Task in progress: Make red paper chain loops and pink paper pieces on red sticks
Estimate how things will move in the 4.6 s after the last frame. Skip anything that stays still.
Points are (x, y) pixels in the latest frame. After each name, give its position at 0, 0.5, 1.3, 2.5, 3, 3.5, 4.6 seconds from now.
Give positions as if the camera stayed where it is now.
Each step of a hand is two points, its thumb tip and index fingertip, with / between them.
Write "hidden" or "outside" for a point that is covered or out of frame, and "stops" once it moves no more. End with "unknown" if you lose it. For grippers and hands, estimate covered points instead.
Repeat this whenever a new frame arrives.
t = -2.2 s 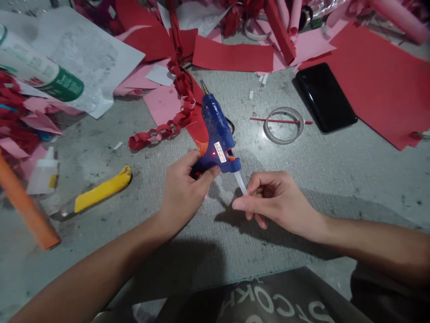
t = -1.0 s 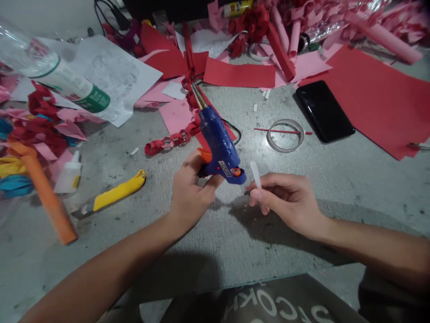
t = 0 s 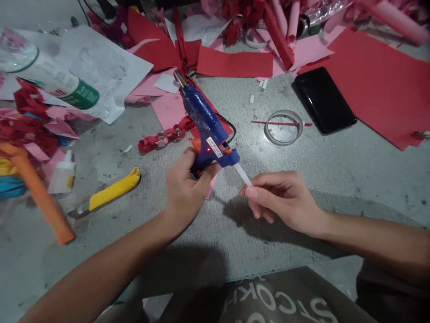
blue hot glue gun: (207, 133) (202, 139) (213, 149) (217, 154) (211, 136) (205, 127) (211, 128)
translucent hot glue stick: (243, 175) (250, 171) (258, 181) hidden (253, 174) (246, 166) (252, 170)
left hand: (216, 162)/(209, 168) (218, 166)/(217, 162) (225, 173)/(216, 172) (230, 179)/(220, 175) (222, 163)/(218, 160) (213, 155)/(211, 157) (217, 159)/(214, 168)
right hand: (243, 192)/(249, 206) (246, 185)/(245, 193) (268, 161)/(258, 160) (265, 173)/(268, 176) (271, 171)/(274, 173) outside (296, 145)/(304, 141)

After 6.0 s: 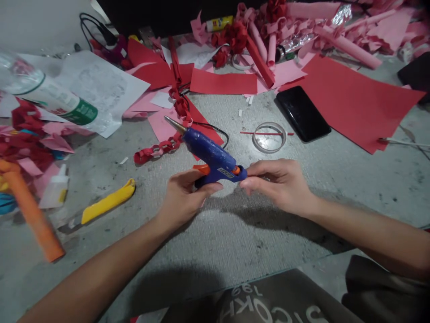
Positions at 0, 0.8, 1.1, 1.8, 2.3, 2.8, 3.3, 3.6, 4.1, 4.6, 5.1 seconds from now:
blue hot glue gun: (212, 159) (207, 154) (211, 157) (209, 155) (207, 154) (178, 128) (193, 120) (207, 128) (205, 142) stops
translucent hot glue stick: (249, 178) (246, 177) (249, 179) (244, 179) (245, 179) (212, 140) (217, 126) (227, 132) hidden hidden hidden
red paper chain on a red stick: (175, 140) (175, 140) (175, 140) (175, 140) (175, 140) (175, 140) (175, 140) (175, 140) (175, 140) (175, 140) (176, 130)
left hand: (223, 184)/(214, 186) (221, 180)/(216, 182) (225, 184)/(216, 187) (222, 182)/(213, 187) (222, 181)/(214, 184) (198, 156)/(197, 159) (199, 128)/(198, 149) (210, 123)/(207, 154) (210, 162)/(206, 152) (222, 187)/(215, 183) (167, 141)/(162, 133)
right hand: (237, 183)/(241, 187) (238, 188)/(247, 196) (235, 190)/(247, 194) (240, 186)/(240, 196) (241, 184)/(241, 186) (264, 157)/(261, 159) (260, 152)/(256, 155) (252, 156)/(249, 156) (215, 170)/(223, 172) (213, 176)/(240, 184) (212, 182)/(216, 182)

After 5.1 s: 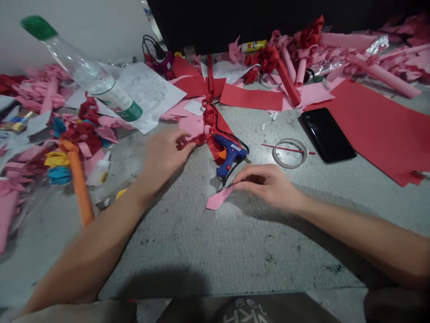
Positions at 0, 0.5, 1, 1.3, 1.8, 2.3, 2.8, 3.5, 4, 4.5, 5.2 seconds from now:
blue hot glue gun: (230, 150) (232, 152) (236, 150) (238, 148) (239, 135) (244, 145) stops
red paper chain on a red stick: (204, 135) (206, 133) (202, 124) (199, 123) (201, 112) (199, 111) (189, 125) stops
left hand: (195, 143)/(192, 136) (196, 142)/(195, 139) (176, 133)/(177, 133) (179, 131)/(173, 131) (195, 127)/(198, 119) (194, 121)/(196, 119) (139, 113)/(139, 111) (190, 216)/(222, 197) (193, 223)/(225, 202) (171, 188)/(175, 180) (175, 222)/(214, 192)
right hand: (233, 187)/(235, 188) (226, 189)/(228, 190) (237, 186)/(237, 187) (244, 182)/(240, 184) (256, 152)/(252, 156) (265, 185)/(262, 187) (269, 187)/(266, 186) (226, 195)/(218, 193) (232, 196)/(220, 198) (279, 159)/(286, 165) (259, 194)/(249, 191)

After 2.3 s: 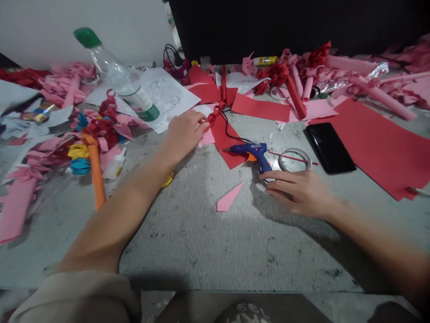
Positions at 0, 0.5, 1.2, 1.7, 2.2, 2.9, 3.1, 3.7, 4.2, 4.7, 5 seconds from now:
red paper chain on a red stick: (212, 117) (202, 129) (202, 129) (202, 129) (202, 129) (202, 129) (202, 129) (202, 129) (202, 129) (202, 129) (198, 131)
left hand: (207, 125)/(209, 123) (165, 116)/(164, 114) (208, 211)/(233, 197) (210, 217)/(236, 201) (188, 186)/(191, 179) (194, 215)/(225, 193) (188, 206)/(230, 197) (188, 202)/(231, 202) (205, 233)/(230, 205) (208, 205)/(205, 211) (194, 198)/(196, 199)
right hand: (271, 190)/(268, 192) (275, 191)/(272, 190) (238, 195)/(231, 193) (242, 197)/(232, 198) (288, 166)/(293, 172) (267, 197)/(258, 194) (250, 201)/(249, 200) (236, 203)/(231, 203) (244, 204)/(237, 207) (237, 161)/(234, 162) (217, 116)/(206, 113)

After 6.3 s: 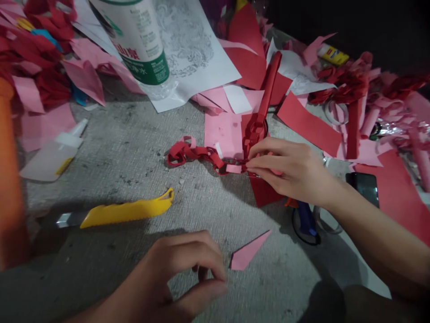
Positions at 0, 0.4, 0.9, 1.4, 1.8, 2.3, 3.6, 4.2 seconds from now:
left hand: (225, 284)/(225, 291) (226, 279)/(226, 292) (225, 277)/(221, 289) (226, 277)/(222, 288) (224, 272)/(222, 284) (221, 266)/(223, 280) (235, 274)/(226, 267) (285, 301)/(274, 292)
right hand: (255, 168)/(247, 171) (273, 166)/(265, 164) (267, 167)/(262, 163) (265, 166)/(255, 167) (268, 162)/(261, 165) (306, 149)/(311, 169) (268, 282)/(261, 280) (306, 308)/(290, 297)

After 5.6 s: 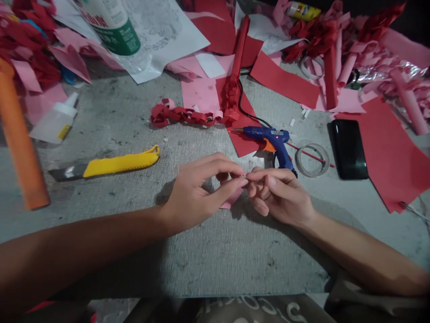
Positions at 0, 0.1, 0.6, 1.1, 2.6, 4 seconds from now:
left hand: (245, 180)/(248, 180) (240, 175)/(244, 178) (233, 174)/(234, 180) (249, 188)/(252, 192) (254, 194)/(262, 183) (243, 187)/(259, 174)
right hand: (266, 179)/(251, 177) (261, 182)/(246, 175) (250, 194)/(240, 177) (250, 190)/(247, 191) (264, 182)/(258, 182) (268, 178)/(264, 181)

